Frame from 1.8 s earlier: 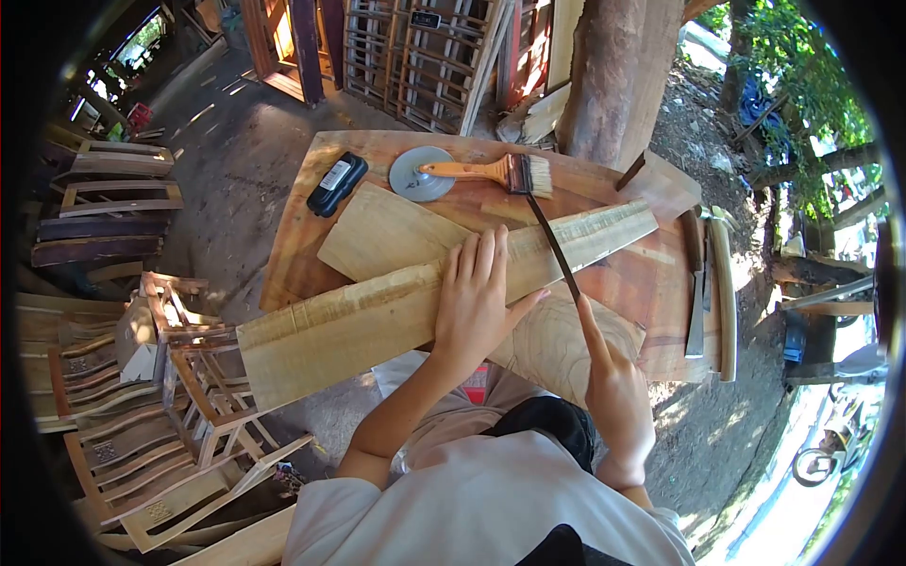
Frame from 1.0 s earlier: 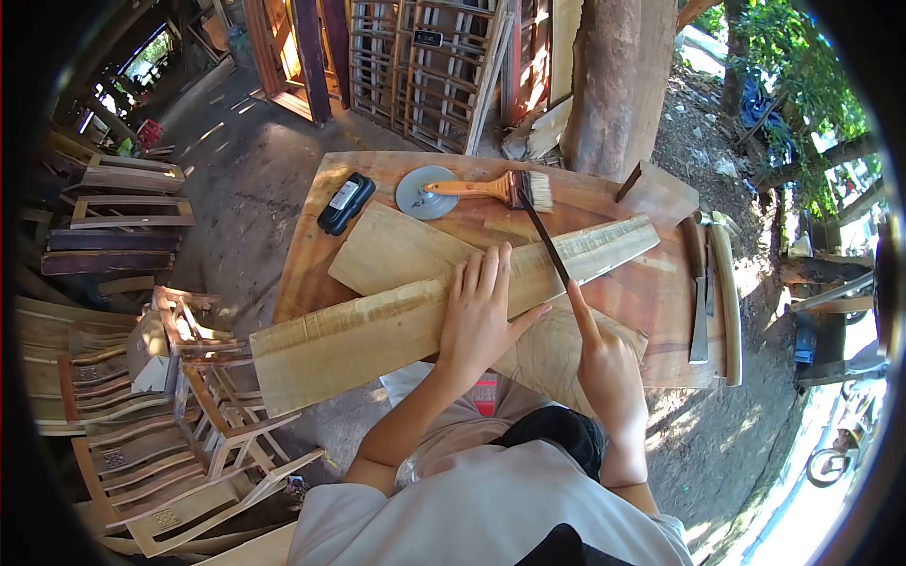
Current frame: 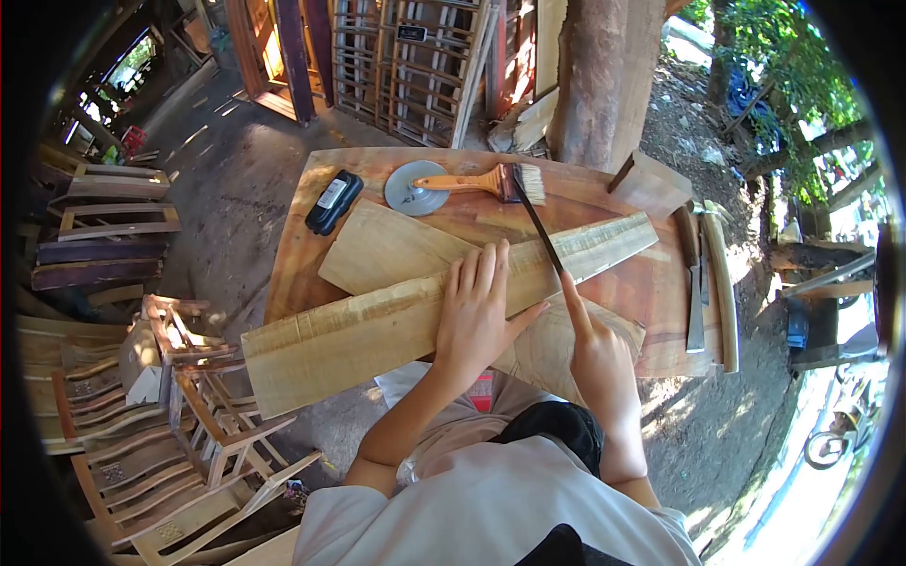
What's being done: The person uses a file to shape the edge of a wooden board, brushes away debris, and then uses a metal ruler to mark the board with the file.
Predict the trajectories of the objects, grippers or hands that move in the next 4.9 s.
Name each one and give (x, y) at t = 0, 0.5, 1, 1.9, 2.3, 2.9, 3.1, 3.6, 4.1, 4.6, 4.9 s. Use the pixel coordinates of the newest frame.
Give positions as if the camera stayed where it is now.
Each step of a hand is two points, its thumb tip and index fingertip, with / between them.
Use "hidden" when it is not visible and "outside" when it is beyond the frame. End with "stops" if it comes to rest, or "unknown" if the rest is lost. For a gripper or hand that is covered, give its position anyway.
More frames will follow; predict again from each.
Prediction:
long narrow wooden board: (432, 310) (439, 309) (442, 313) (438, 312) (436, 310) (436, 309) (436, 310) (452, 312) (462, 319) (447, 312) (428, 305)
long flat metal file blade: (546, 242) (551, 248) (573, 287) (585, 279) (561, 300) (557, 298) (585, 274) (589, 245) (591, 232) (572, 236) (529, 240)
left hand: (544, 305)/(501, 242) (541, 304)/(501, 242) (543, 304)/(504, 242) (542, 299)/(499, 237) (542, 300)/(495, 241) (540, 299)/(495, 240) (543, 299)/(497, 239) (545, 319)/(505, 250) (448, 368)/(428, 275) (359, 352)/(359, 261) (337, 344)/(339, 251)
right hand: (586, 341)/(573, 274) (585, 347)/(575, 280) (615, 384)/(600, 318) (619, 352)/(619, 341) (593, 376)/(597, 329) (607, 375)/(600, 343) (615, 354)/(612, 321) (619, 326)/(618, 290) (613, 309)/(616, 270) (605, 309)/(603, 274) (579, 311)/(575, 276)

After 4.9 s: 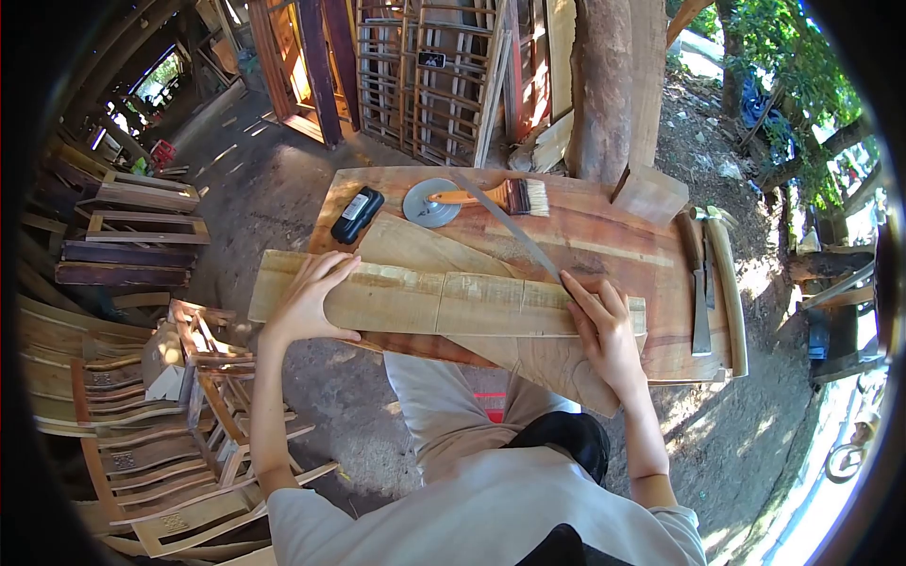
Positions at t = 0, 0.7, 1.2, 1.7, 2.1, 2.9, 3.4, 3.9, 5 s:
long narrow wooden board: (436, 303) (444, 302) (447, 306) (453, 312) (452, 336) (447, 358) (445, 354) (439, 346) (443, 322)
wide wooden board with swirling grain: (480, 301) (480, 301) (480, 301) (480, 301) (480, 301) (484, 305) (486, 284) (482, 259) (497, 249)
long flat metal file blade: (527, 243) (529, 243) (601, 233) (688, 324) (699, 297) (440, 278) (440, 242) (444, 211) (622, 197)
left hand: (354, 340)/(359, 255) (553, 330)/(554, 301) (471, 360)/(463, 266) (460, 352)/(451, 272) (444, 376)/(448, 300) (436, 394)/(445, 331) (435, 389)/(449, 332) (440, 387)/(456, 325) (475, 359)/(466, 301)
right hand: (576, 309)/(570, 275) (569, 328)/(570, 281) (622, 321)/(633, 268) (584, 432)/(672, 381) (623, 387)/(689, 352) (503, 358)/(495, 275) (496, 331)/(486, 246) (493, 303)/(486, 216) (635, 303)/(637, 249)

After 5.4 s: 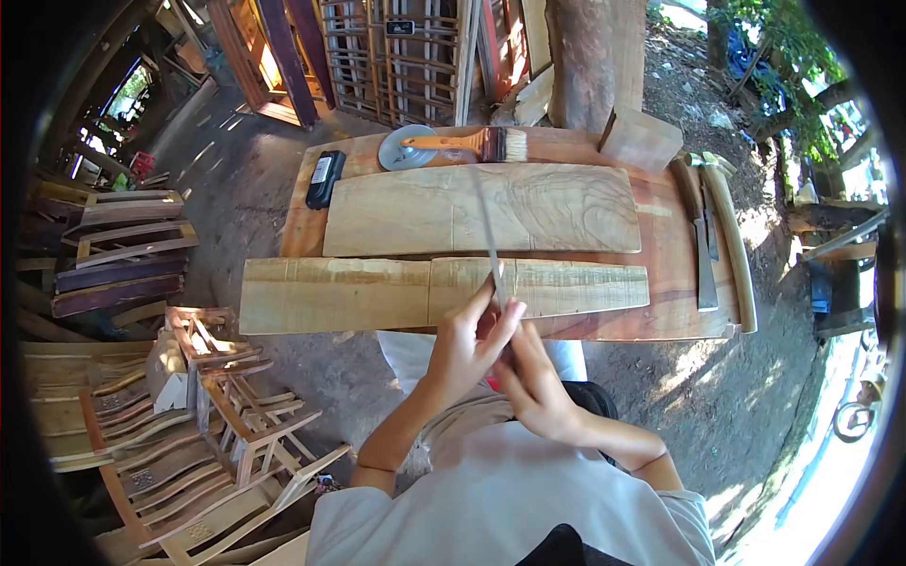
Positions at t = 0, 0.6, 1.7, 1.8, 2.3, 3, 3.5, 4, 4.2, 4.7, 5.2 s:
long narrow wooden board: (439, 293) (439, 293) (439, 293) (439, 293) (439, 293) (418, 284) (410, 284) stops
wide wooden board with swirling grain: (481, 208) (468, 208) (398, 152) (404, 154) (424, 155) stops
long flat metal file blade: (493, 255) (417, 232) (407, 229) (406, 232) (431, 241) (391, 243) (445, 280) (454, 282) (452, 285) (463, 291) (457, 281)
left hand: (511, 307)/(501, 264) (415, 267)/(422, 283) (405, 267)/(416, 278) (406, 266)/(419, 266) (430, 274)/(428, 254) (393, 273)/(382, 242) (447, 329)/(443, 285) (463, 333)/(444, 283) (461, 335)/(439, 282) (474, 334)/(460, 286) (458, 324)/(441, 272)
right hand: (505, 361)/(512, 294) (531, 256)/(503, 153) (455, 189)/(433, 101) (462, 193)/(438, 107) (564, 311)/(549, 245) (536, 313)/(531, 252) (526, 305)/(525, 245) unknown

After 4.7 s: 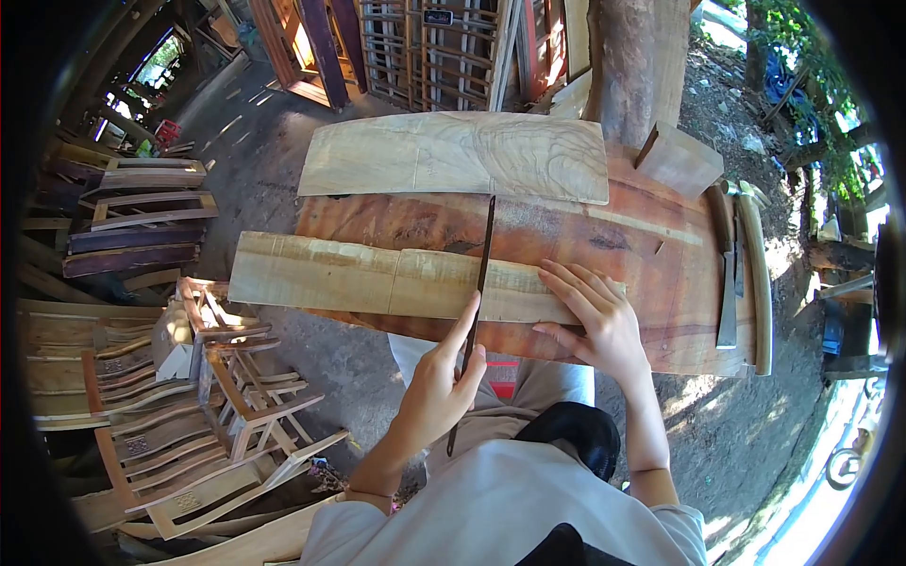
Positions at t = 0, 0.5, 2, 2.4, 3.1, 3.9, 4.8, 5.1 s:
long flat metal file blade: (477, 304) (472, 293) (478, 284) (473, 303) (481, 277) (478, 284) (474, 299) (473, 305)
left hand: (483, 351)/(474, 298) (468, 338)/(456, 282) (469, 346)/(461, 277) (465, 369)/(456, 297) (469, 343)/(463, 273) (470, 344)/(464, 281) (468, 356)/(463, 295) (461, 363)/(460, 298)

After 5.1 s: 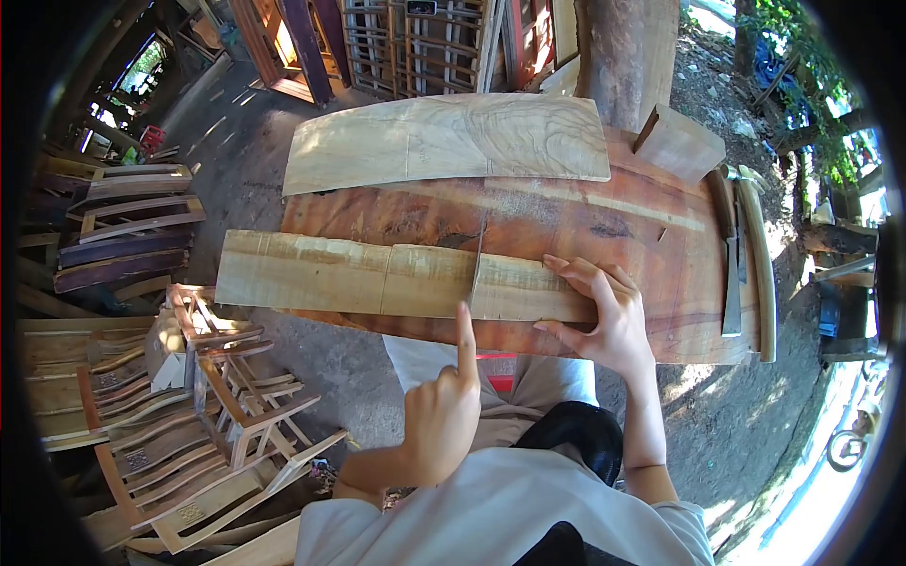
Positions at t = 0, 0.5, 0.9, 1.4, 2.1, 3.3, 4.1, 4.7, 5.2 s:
long flat metal file blade: (470, 301) (469, 305) (469, 303) (469, 310) (475, 280) (465, 303) (475, 276) (470, 301) (469, 302)
left hand: (459, 363)/(456, 295) (459, 367)/(454, 297) (462, 363)/(457, 298) (457, 371)/(453, 306) (463, 348)/(460, 279) (457, 356)/(449, 301) (467, 339)/(464, 279) (455, 359)/(457, 298) (452, 365)/(456, 298)

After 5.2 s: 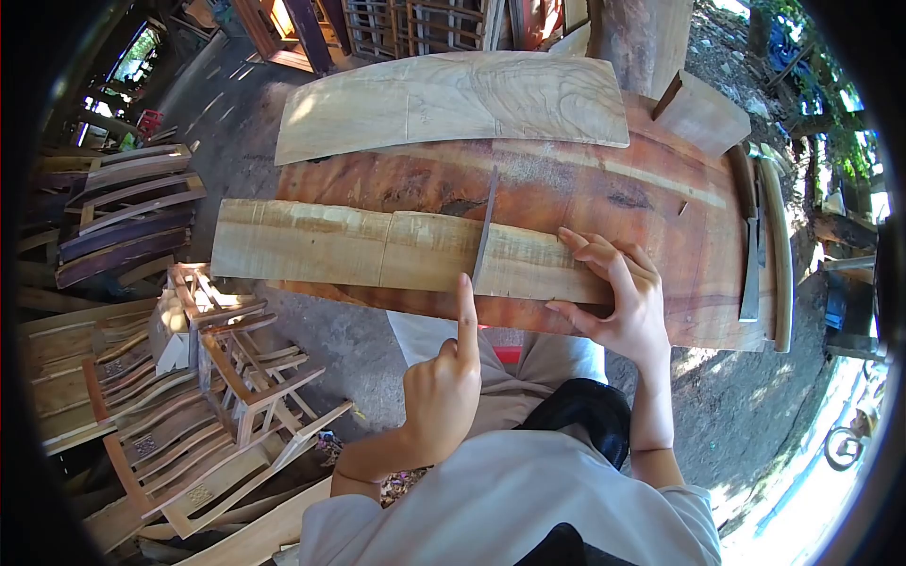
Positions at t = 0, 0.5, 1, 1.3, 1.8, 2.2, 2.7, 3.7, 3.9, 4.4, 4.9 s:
long flat metal file blade: (476, 276) (475, 281) (473, 286) (485, 241) (486, 239) (485, 236) (487, 236) (485, 238) (483, 255) (481, 269) (478, 274)
left hand: (457, 343)/(461, 272) (456, 350)/(461, 278) (457, 349)/(458, 281) (468, 312)/(470, 240) (466, 309)/(472, 241) (467, 305)/(469, 236) (465, 308)/(472, 229) (472, 315)/(470, 233) (463, 334)/(466, 256) (461, 340)/(462, 264) (462, 345)/(461, 270)
right hand: (558, 301)/(575, 235) (557, 301)/(575, 237) (558, 300)/(575, 238) (559, 300)/(576, 236) (562, 298)/(577, 238) (561, 300)/(579, 249) (559, 301)/(579, 256) (558, 297)/(578, 241) (558, 298)/(582, 248) (558, 297)/(577, 238) (560, 296)/(581, 249)

